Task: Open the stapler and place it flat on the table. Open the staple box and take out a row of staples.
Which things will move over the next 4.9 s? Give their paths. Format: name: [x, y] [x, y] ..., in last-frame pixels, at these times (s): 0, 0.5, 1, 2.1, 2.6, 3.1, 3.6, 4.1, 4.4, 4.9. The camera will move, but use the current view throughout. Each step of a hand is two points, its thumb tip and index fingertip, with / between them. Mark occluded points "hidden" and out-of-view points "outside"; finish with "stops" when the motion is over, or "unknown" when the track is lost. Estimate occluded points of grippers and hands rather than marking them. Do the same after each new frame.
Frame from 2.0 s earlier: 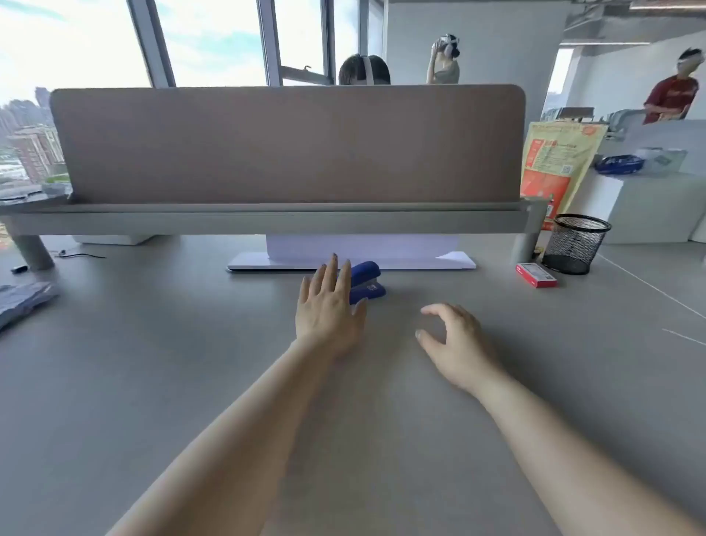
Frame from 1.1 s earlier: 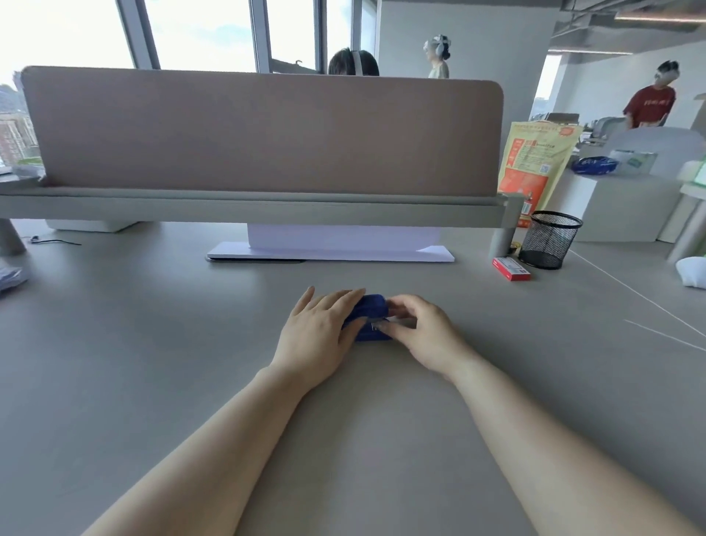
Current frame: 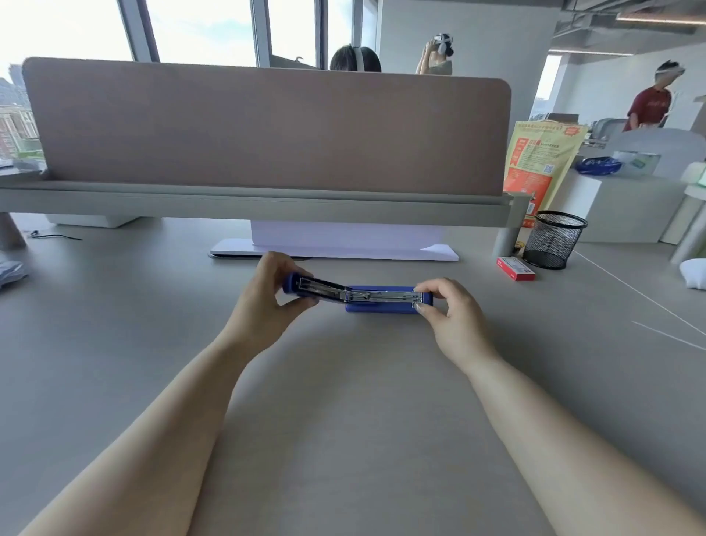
blue stapler: [359, 295] [331, 291] [348, 294] [356, 304] stops
red and white staple box: [515, 269] [515, 269] [515, 269] [515, 269] [515, 269] [515, 269] [515, 269] [518, 278] [534, 316] [533, 356]
left hand: [314, 302]/[300, 277] [316, 300]/[302, 287] [347, 303]/[336, 284] [304, 294]/[293, 281] [303, 299]/[279, 279] [434, 363]/[426, 318] [519, 365]/[506, 325] [524, 365]/[510, 326] [523, 367]/[504, 334] [534, 380]/[513, 327]
right hand: [420, 305]/[414, 295] [412, 311]/[405, 297] [365, 317]/[380, 261] [411, 317]/[417, 300] [407, 320]/[421, 293] [488, 352]/[496, 330] [525, 306]/[536, 280] [520, 297]/[523, 282] [546, 338]/[543, 324] [566, 377]/[562, 352]

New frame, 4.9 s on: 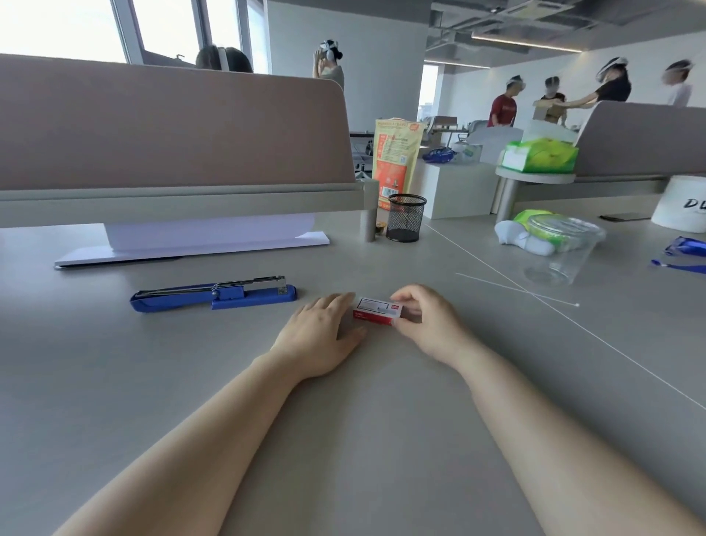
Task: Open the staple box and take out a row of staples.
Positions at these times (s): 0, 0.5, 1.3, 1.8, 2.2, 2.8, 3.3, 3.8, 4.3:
left hand: [365, 325]/[353, 287] [358, 324]/[353, 291] [361, 324]/[366, 298] [362, 324]/[366, 299] [363, 325]/[366, 300] [363, 325]/[365, 300] [368, 323]/[369, 295] [406, 332]/[402, 304] [404, 331]/[400, 307]
right hand: [393, 319]/[390, 301] [379, 319]/[378, 286] [403, 326]/[399, 301] [417, 313]/[405, 306] [409, 313]/[405, 311] [408, 312]/[405, 307] [409, 309]/[406, 302] [409, 307]/[405, 302] [410, 299]/[408, 296]

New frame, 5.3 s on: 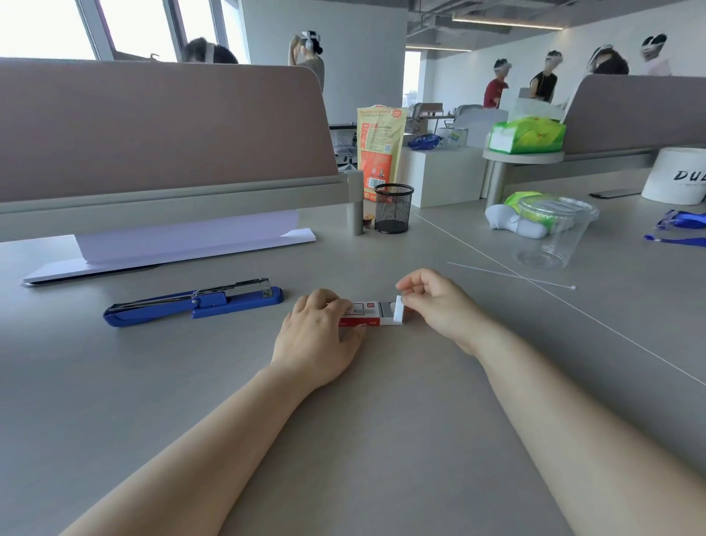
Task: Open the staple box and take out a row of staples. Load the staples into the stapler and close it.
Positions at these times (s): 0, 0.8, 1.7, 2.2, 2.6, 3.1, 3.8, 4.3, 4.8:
blue stapler: [194, 303] [194, 303] [194, 303] [194, 303] [199, 314] [199, 322] stops
silver row of staples: [398, 308] [386, 305] [371, 291] [259, 278] [258, 276] [247, 295] stops
left hand: [364, 323]/[354, 299] [364, 324]/[362, 302] [296, 300]/[283, 271] [184, 305]/[176, 275] [185, 309]/[185, 295] [191, 316]/[187, 302] stops
right hand: [403, 293]/[395, 288] [393, 292]/[385, 284] [382, 280]/[368, 271] [276, 273]/[262, 264] [269, 272]/[263, 266] [261, 282]/[253, 276] [258, 283]/[250, 279] [257, 283]/[250, 281] [264, 288]/[256, 281]

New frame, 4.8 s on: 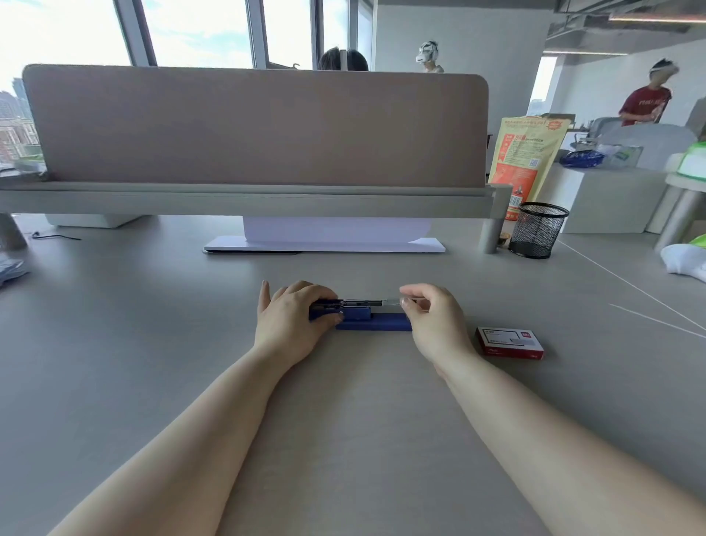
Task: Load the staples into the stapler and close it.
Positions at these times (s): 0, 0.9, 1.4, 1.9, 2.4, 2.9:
blue stapler: [344, 314] [349, 309] [374, 303] [379, 310] [378, 309] [384, 305]
left hand: [337, 305]/[336, 293] [255, 249]/[263, 244] [340, 278]/[357, 264] [359, 299]/[370, 285] [365, 317]/[364, 279] [400, 335]/[370, 287]
right hand: [408, 295]/[399, 286] [425, 267]/[414, 271] [449, 264]/[427, 268] [413, 277]/[395, 279] [404, 291]/[404, 270] [484, 359]/[487, 325]

